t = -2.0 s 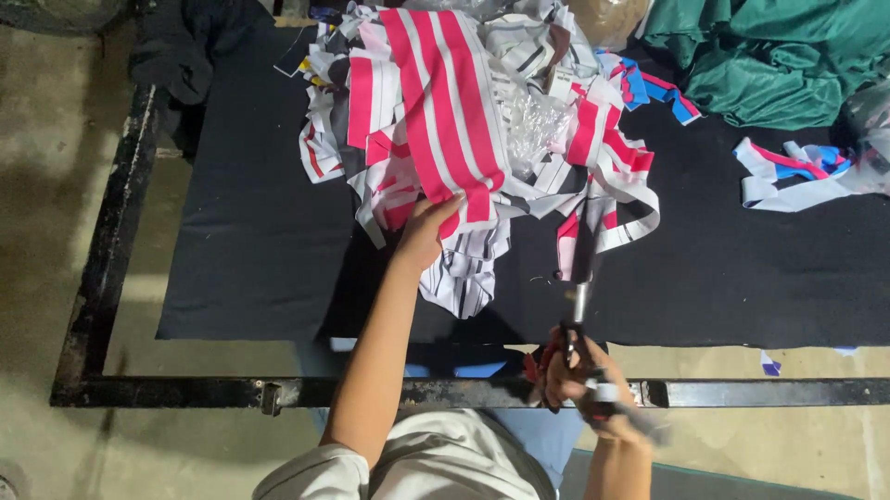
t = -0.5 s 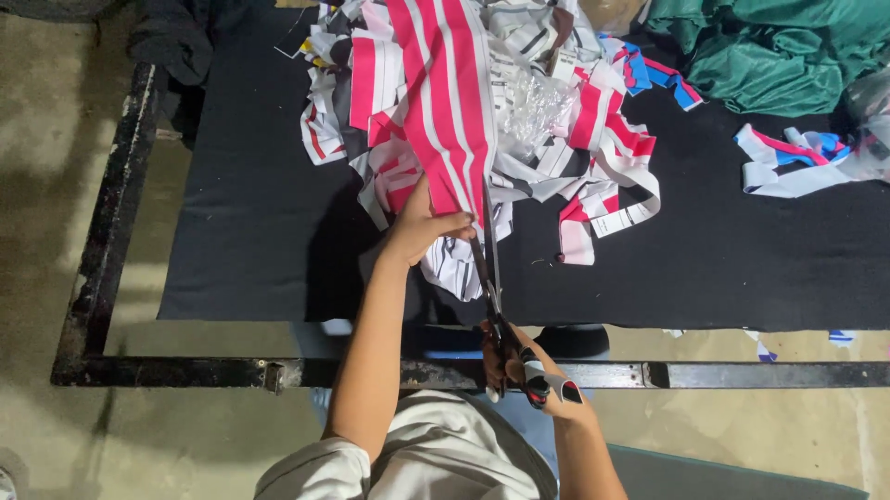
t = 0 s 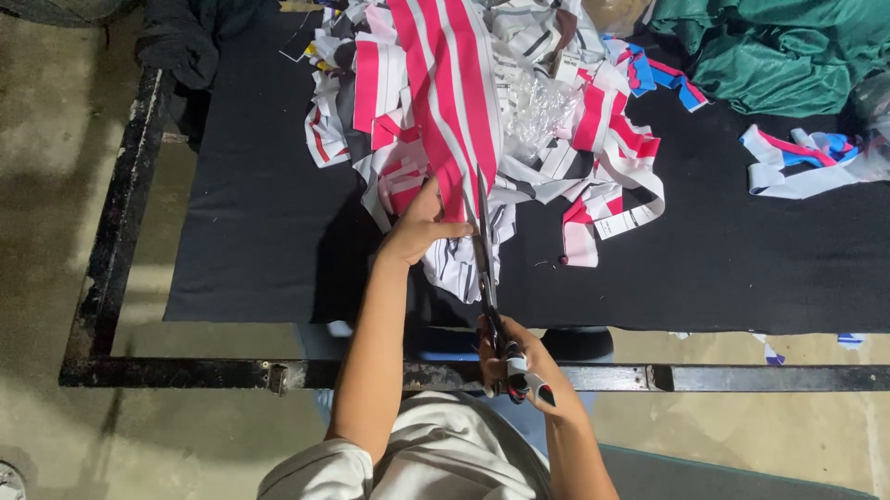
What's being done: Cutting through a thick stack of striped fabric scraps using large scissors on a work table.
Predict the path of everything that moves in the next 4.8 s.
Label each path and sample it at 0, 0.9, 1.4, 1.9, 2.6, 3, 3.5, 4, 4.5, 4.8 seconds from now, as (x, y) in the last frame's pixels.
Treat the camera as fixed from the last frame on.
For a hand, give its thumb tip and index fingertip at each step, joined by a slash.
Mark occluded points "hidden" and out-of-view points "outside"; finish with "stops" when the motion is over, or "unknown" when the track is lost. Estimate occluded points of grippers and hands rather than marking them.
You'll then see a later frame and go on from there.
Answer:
left hand: (474, 229)/(466, 169) (470, 223)/(476, 174) (467, 196)/(467, 185) (469, 202)/(471, 182) (461, 209)/(464, 184) (459, 207)/(463, 180) (467, 205)/(464, 185) (464, 206)/(465, 179) (470, 206)/(466, 187) (472, 201)/(466, 182)
right hand: (485, 363)/(473, 328) (494, 350)/(476, 323) (505, 347)/(475, 326) (484, 335)/(479, 324) (481, 337)/(476, 322) (480, 337)/(474, 316) (481, 332)/(476, 329) (482, 331)/(478, 327) (485, 334)/(479, 325) (484, 340)/(478, 323)

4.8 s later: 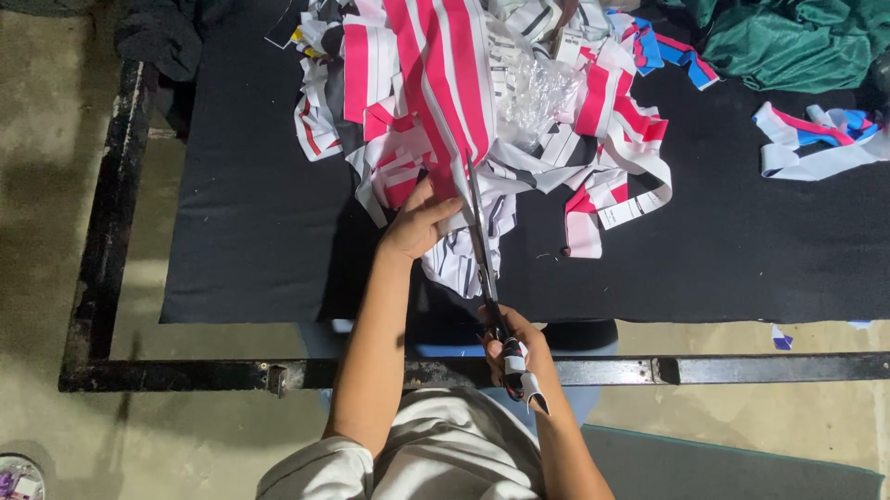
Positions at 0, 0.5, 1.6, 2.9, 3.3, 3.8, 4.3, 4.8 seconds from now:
left hand: (467, 197)/(460, 177) (459, 197)/(451, 163) (459, 213)/(458, 179) stops

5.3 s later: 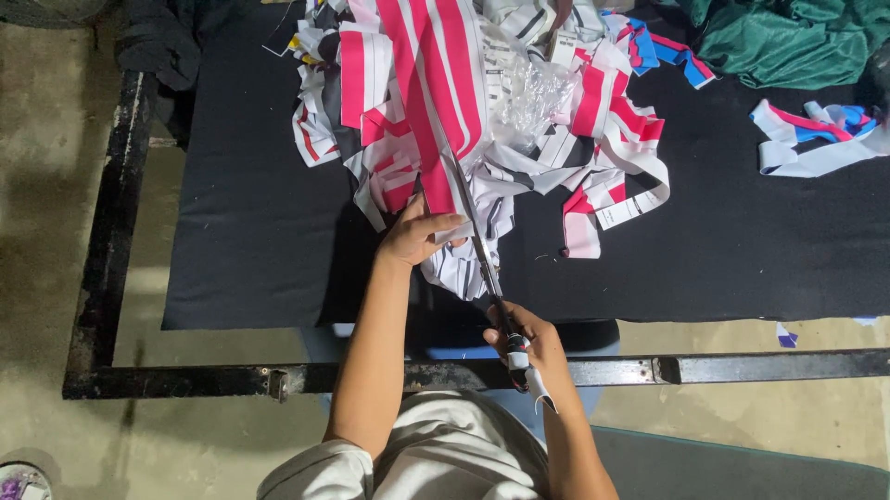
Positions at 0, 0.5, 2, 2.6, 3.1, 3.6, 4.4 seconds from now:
large scissors with cloth-wrapped handles: (492, 279) (536, 307) (696, 237) stops
long pink and white striped fabric panel: (439, 96) (442, 95) (476, 200) (490, 242) outside (490, 89) (498, 96)
left hand: (461, 219)/(457, 193) (461, 231)/(455, 207) (495, 296)/(516, 286) (475, 239)/(493, 235) outside (490, 200)/(493, 177) (504, 185)/(497, 195)
right hand: (482, 329)/(486, 318) (549, 369)/(536, 332) (562, 276)/(544, 236) (564, 242)/(564, 244) unknown

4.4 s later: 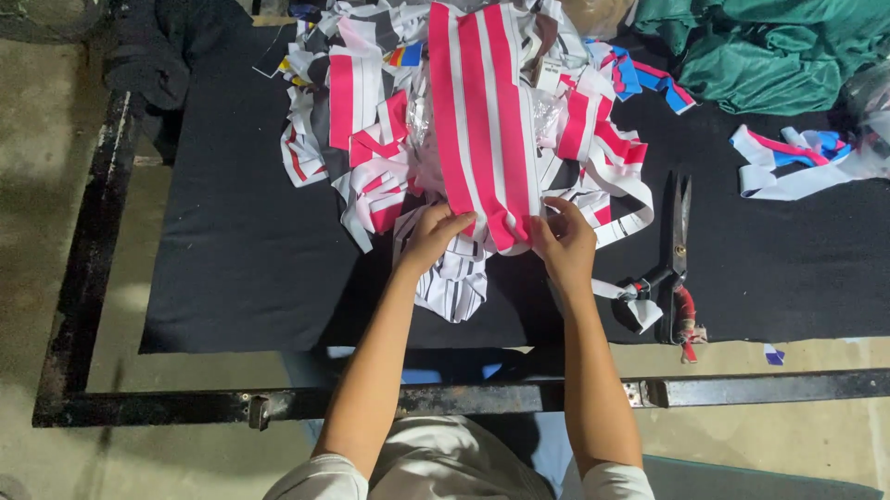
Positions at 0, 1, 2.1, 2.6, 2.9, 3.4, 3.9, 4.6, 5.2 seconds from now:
large scissors with cloth-wrapped handles: (677, 264) (674, 255) (639, 240) (621, 245) (625, 245) (652, 236) (515, 323) (504, 308) (493, 284)
left hand: (488, 212)/(481, 222) (480, 197)/(472, 191) (476, 189)/(467, 193) (476, 201)/(468, 194) (474, 195)/(467, 193) (458, 195)/(461, 188) (460, 193)/(473, 191) (458, 192)/(471, 184) (477, 211)/(483, 197)
right hand: (537, 217)/(547, 200) (638, 254)/(664, 253) (616, 262)/(639, 243) (598, 253)/(626, 254) (615, 251)/(631, 257) (652, 263)/(638, 269) (557, 387)/(503, 356) (512, 383)/(497, 333) (501, 343)/(484, 317)

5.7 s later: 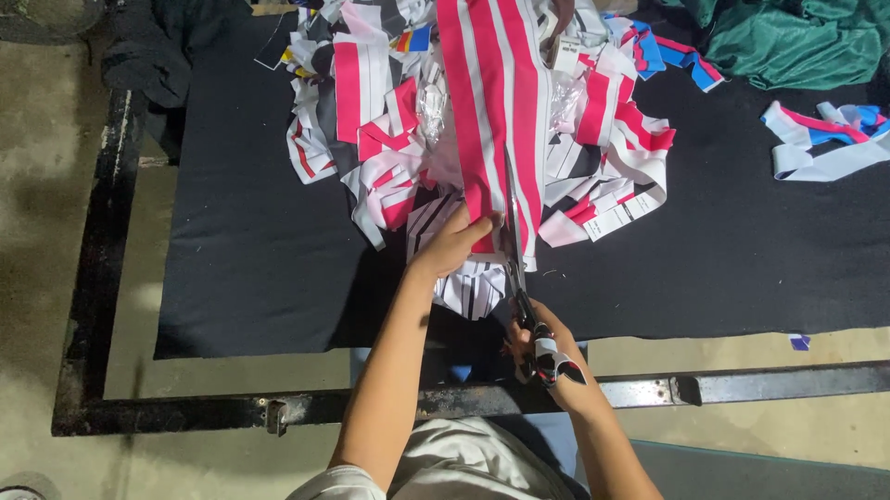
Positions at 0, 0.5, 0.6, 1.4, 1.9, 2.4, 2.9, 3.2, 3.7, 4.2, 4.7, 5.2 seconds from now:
large scissors with cloth-wrapped handles: (517, 281) (513, 271) (512, 272) (508, 285) (506, 287) stops
left hand: (494, 219)/(504, 196) (496, 214)/(503, 184) (493, 213)/(500, 182) (481, 188)/(486, 193) (472, 193)/(473, 187) (467, 194)/(476, 190) (463, 195)/(474, 202) (465, 198)/(469, 190) stops
right hand: (516, 330)/(512, 327) (503, 315)/(497, 315) (505, 315)/(497, 313) (503, 325)/(495, 314) (501, 328)/(488, 326) (495, 326)/(484, 317) (489, 323)/(480, 309) (481, 325)/(487, 304) (482, 323)/(489, 304) (483, 323)/(488, 307) (484, 322)/(488, 313) (482, 321)/(486, 322)

